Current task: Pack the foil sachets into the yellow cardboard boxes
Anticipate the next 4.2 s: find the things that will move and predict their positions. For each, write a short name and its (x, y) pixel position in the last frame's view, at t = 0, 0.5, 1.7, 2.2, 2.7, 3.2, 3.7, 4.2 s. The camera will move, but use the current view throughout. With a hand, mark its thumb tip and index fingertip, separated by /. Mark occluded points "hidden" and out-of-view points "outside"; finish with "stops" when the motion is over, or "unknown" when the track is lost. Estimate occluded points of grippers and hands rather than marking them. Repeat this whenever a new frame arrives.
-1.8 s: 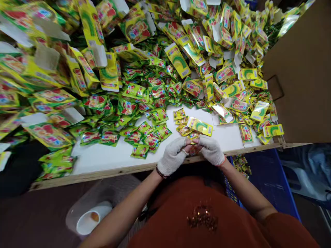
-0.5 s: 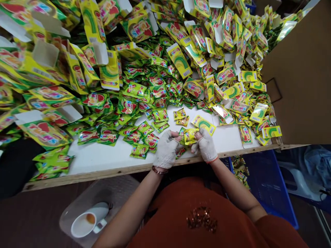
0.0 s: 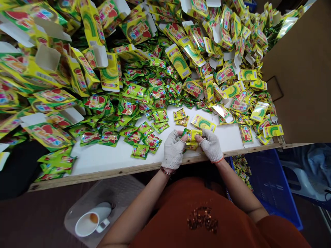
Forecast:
yellow cardboard box: (222, 112) (222, 112) (201, 129) (197, 139) (199, 138) (200, 141) (196, 145) (192, 147)
bunch of foil sachets: (192, 138) (197, 135) (223, 125) (212, 141) (209, 138) hidden hidden hidden
left hand: (188, 135)/(184, 134) (195, 134)/(190, 131) (200, 133)/(200, 121) (197, 144)/(198, 131) (196, 142)/(197, 131) (200, 144)/(199, 129) (196, 146)/(193, 137) (188, 143)/(188, 140)
right hand: (195, 136)/(201, 140) (196, 135)/(196, 130) (225, 125)/(222, 123) (212, 139)/(213, 142) (210, 134)/(209, 136) (203, 142)/(202, 144) (203, 144)/(201, 148) (200, 141)/(198, 136)

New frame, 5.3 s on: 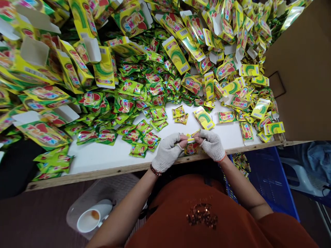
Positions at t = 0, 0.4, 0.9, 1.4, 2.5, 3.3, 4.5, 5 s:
yellow cardboard box: (191, 144) (192, 143) (296, 186) hidden hidden hidden hidden hidden
bunch of foil sachets: hidden hidden hidden (181, 122) (194, 131) (195, 131) (201, 134) (213, 125)
left hand: (187, 141)/(188, 140) (187, 148)/(191, 145) (176, 114)/(180, 108) (184, 126)/(177, 127) (192, 131)/(190, 129) (191, 131)/(189, 128) (202, 136)/(199, 132) (201, 124)/(197, 121)
right hand: (195, 137)/(194, 140) (195, 147)/(192, 142) (243, 131)/(225, 141) (202, 105)/(199, 106) (193, 134)/(200, 131) (196, 132)/(199, 132) (203, 130)/(201, 127) (213, 123)/(213, 124)

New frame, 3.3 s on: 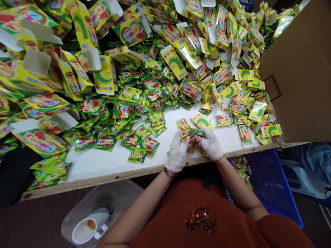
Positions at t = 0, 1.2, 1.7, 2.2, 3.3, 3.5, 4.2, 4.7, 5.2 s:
yellow cardboard box: (202, 123) (202, 123) (203, 122) (194, 126) (193, 143) (191, 142) (194, 139) (196, 144) (194, 144)
bunch of foil sachets: (194, 135) (200, 138) (211, 129) (208, 133) (202, 138) (201, 136) hidden hidden hidden
left hand: (190, 135)/(188, 133) (201, 140)/(197, 136) (200, 128)/(196, 124) (193, 130)/(192, 127) (191, 147)/(192, 137) (190, 146)/(189, 135) (195, 144)/(192, 132) (194, 145)/(191, 136) (192, 142)/(185, 136)
right hand: (195, 136)/(197, 136) (202, 134)/(199, 131) (212, 126)/(212, 128) (211, 128)/(212, 132) (200, 133)/(202, 135) (201, 135)/(200, 131) (196, 143)/(194, 145) (200, 139)/(200, 137) (197, 139)/(196, 138)

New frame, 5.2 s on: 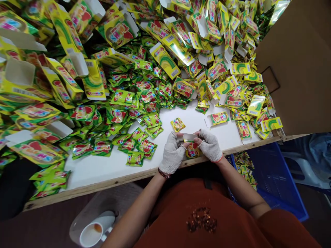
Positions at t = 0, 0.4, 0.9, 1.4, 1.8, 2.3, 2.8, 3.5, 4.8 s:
left hand: (189, 142)/(182, 136) (188, 143)/(189, 142) (186, 141)/(186, 142) (187, 146)/(188, 145) (187, 144)/(188, 144) (189, 147)/(190, 144) (189, 148)/(188, 138) (189, 148)/(191, 144) (190, 125)/(187, 119)
right hand: (194, 138)/(193, 137) (193, 140)/(191, 142) (193, 140)/(193, 141) (195, 147)/(192, 147) (195, 144)/(192, 143) (196, 143)/(193, 142) (189, 140)/(190, 146) (195, 147)/(191, 142) (198, 120)/(193, 118)

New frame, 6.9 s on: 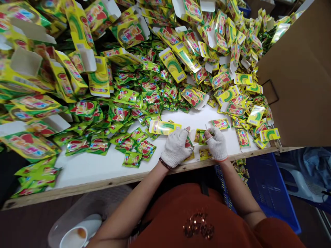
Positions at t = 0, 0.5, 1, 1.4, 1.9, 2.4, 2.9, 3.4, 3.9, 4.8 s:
yellow cardboard box: (186, 141) (190, 145) (190, 143) (192, 144) (192, 146) (191, 150) (189, 152) (188, 150) (189, 150) hidden
left hand: (189, 144)/(189, 128) (193, 147)/(193, 135) (191, 145)/(192, 133) (192, 145)/(193, 133) (193, 144)/(193, 130) (188, 148)/(185, 138) (186, 145)/(184, 145) (187, 144)/(186, 143) (185, 151)/(187, 147) (175, 128)/(172, 121)
right hand: (205, 132)/(205, 135) (200, 136)/(203, 140) (199, 139)/(200, 140) (196, 138)/(200, 143) (192, 148)/(191, 150) (199, 142)/(197, 139) (193, 142)/(193, 137) (190, 142)/(190, 143) (193, 148)/(189, 146) (185, 118)/(183, 114)

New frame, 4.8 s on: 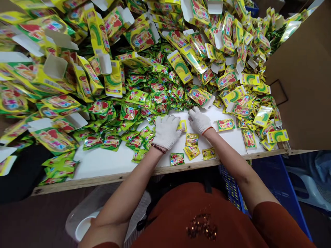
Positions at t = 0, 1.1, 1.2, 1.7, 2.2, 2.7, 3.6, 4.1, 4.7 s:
yellow cardboard box: (173, 126) (168, 124) (168, 124) (168, 124) (171, 123) (186, 139) (192, 147) (192, 147) (195, 146)
bunch of foil sachets: hidden (205, 127) (207, 129) (196, 141) (202, 142) (202, 139) (200, 143) (198, 144) hidden
left hand: (181, 128)/(178, 120) (186, 137)/(184, 136) (187, 136)/(185, 136) (196, 141)/(192, 138) (179, 127)/(177, 110) (191, 151)/(186, 127) (189, 151)/(191, 140) (189, 152)/(192, 138) (194, 148)/(196, 134)
right hand: (191, 118)/(189, 114) (206, 126)/(205, 128) (208, 128)/(208, 130) (199, 141)/(198, 131) (204, 140)/(204, 139) (203, 137)/(204, 138) (198, 142)/(198, 145) (199, 145)/(195, 144) (197, 149)/(194, 149)

